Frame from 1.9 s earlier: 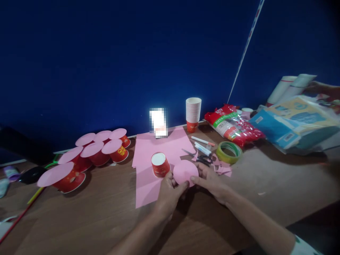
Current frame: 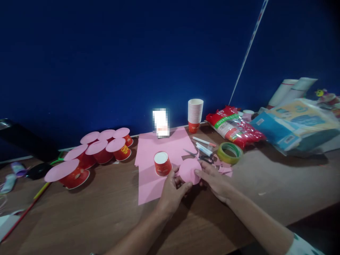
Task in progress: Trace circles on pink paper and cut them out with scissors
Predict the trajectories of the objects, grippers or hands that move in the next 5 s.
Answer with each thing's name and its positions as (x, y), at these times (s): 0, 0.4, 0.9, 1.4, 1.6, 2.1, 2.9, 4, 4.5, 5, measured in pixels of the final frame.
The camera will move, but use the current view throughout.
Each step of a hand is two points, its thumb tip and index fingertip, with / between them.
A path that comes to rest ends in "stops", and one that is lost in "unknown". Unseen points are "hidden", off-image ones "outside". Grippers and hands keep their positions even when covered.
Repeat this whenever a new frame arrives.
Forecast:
pink paper circle: (190, 171) (189, 173) (180, 168) (183, 180) (184, 184) (184, 185) (162, 151) (163, 156) stops
left hand: (193, 182)/(182, 166) (179, 170)/(178, 164) (178, 179)/(176, 176) (179, 178)/(179, 181) (180, 179)/(182, 182) (183, 182)/(185, 181) (154, 151)/(150, 144) (158, 155)/(154, 150) stops
right hand: (194, 170)/(191, 162) (194, 170)/(189, 161) (185, 175)/(181, 166) (188, 177)/(186, 173) (189, 178)/(187, 174) (188, 175)/(188, 175) (169, 150)/(169, 143) (167, 154)/(168, 149) stops

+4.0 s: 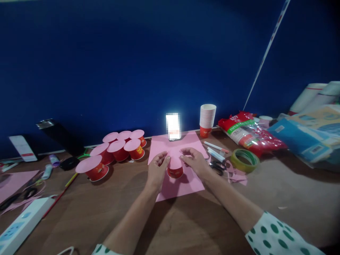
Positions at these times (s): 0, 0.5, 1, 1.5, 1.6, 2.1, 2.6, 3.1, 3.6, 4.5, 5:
left hand: (171, 156)/(167, 152) (171, 156)/(167, 152) (171, 157)/(166, 152) (171, 157)/(166, 152) (171, 157)/(166, 152) (171, 158)/(165, 152) (174, 161)/(166, 151) (174, 162)/(166, 151) (174, 162)/(166, 151) (172, 163)/(167, 153) (172, 164)/(166, 154)
right hand: (180, 156)/(181, 151) (180, 156)/(181, 151) (181, 157)/(182, 153) (182, 157)/(179, 157) (180, 157)/(180, 158) (177, 161)/(179, 157) (177, 160)/(181, 157) (179, 156)/(180, 158) (178, 159)/(178, 156) (178, 160)/(179, 155) (180, 157)/(180, 153)

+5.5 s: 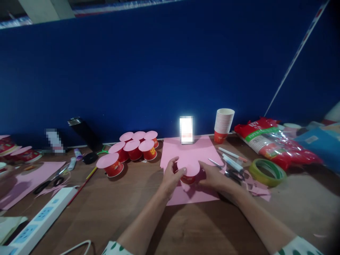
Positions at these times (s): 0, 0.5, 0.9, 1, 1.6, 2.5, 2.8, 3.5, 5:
pink paper circle: (189, 166) (189, 166) (186, 161) (173, 163) (134, 165) (128, 160) stops
red paper cup: (189, 179) (188, 178) (184, 171) (173, 174) (137, 176) (131, 170) stops
left hand: (187, 168)/(179, 157) (180, 164)/(173, 155) (221, 218)/(216, 214) (227, 232)/(217, 227) (225, 228)/(229, 220) (220, 212)/(229, 205) (219, 212)/(228, 203) (223, 224)/(225, 224) (217, 204)/(216, 193)
right hand: (195, 185)/(192, 170) (192, 179)/(194, 170) (186, 172)/(189, 161) (176, 175)/(177, 162) (137, 178)/(140, 165) (133, 172)/(139, 165) (135, 171)/(138, 166) (149, 180)/(145, 170) (213, 163)/(209, 161)

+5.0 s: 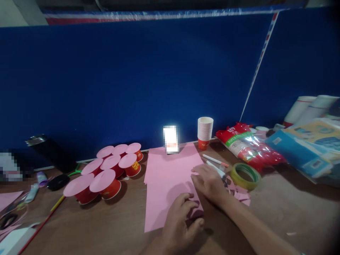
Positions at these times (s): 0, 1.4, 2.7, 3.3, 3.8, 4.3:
yellow-green tape roll: (245, 176) (245, 176) (245, 176) (254, 175) (239, 174) (228, 184)
left hand: (201, 221)/(200, 208) (199, 218)/(202, 217) (204, 226)/(202, 231) (208, 239)/(205, 221) (204, 233)/(206, 219) (207, 241)/(205, 223)
right hand: (195, 175)/(193, 173) (215, 163)/(214, 162) (214, 165)/(216, 163) (220, 161)/(221, 160) (229, 164)/(234, 158) unknown

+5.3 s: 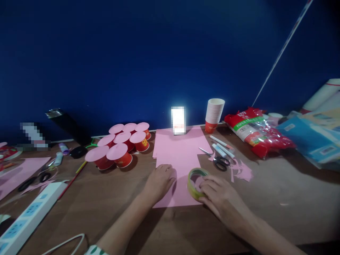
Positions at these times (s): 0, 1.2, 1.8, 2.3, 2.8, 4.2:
yellow-green tape roll: (199, 184) (195, 168) stops
pink paper sheet: (179, 178) (189, 202) (185, 200) stops
left hand: (173, 178)/(175, 173) (190, 196)/(191, 194) (195, 198)/(197, 194) (196, 189)/(195, 190) (194, 186)/(195, 188) (197, 197)/(199, 194)
right hand: (204, 195)/(200, 194) (206, 152)/(203, 146) (212, 149)/(207, 143) (196, 183)/(195, 152) (193, 183)/(195, 150) (199, 178)/(195, 149)

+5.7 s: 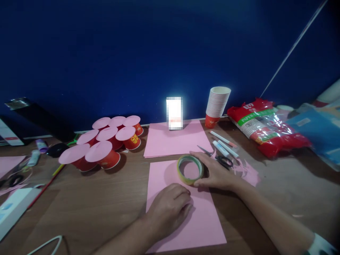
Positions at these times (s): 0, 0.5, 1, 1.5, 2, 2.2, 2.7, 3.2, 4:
left hand: (188, 202)/(192, 203) (178, 190)/(176, 168) (196, 189)/(193, 166) (195, 180)/(186, 157) (198, 181)/(184, 155) (197, 181)/(184, 155) (196, 180)/(183, 155) stops
right hand: (195, 184)/(190, 153) (195, 184)/(190, 153) (196, 183)/(189, 152) (195, 184)/(190, 152) (195, 187)/(189, 152) (195, 186)/(189, 153) (196, 185)/(189, 153) (199, 188)/(189, 153) (235, 145)/(231, 145)

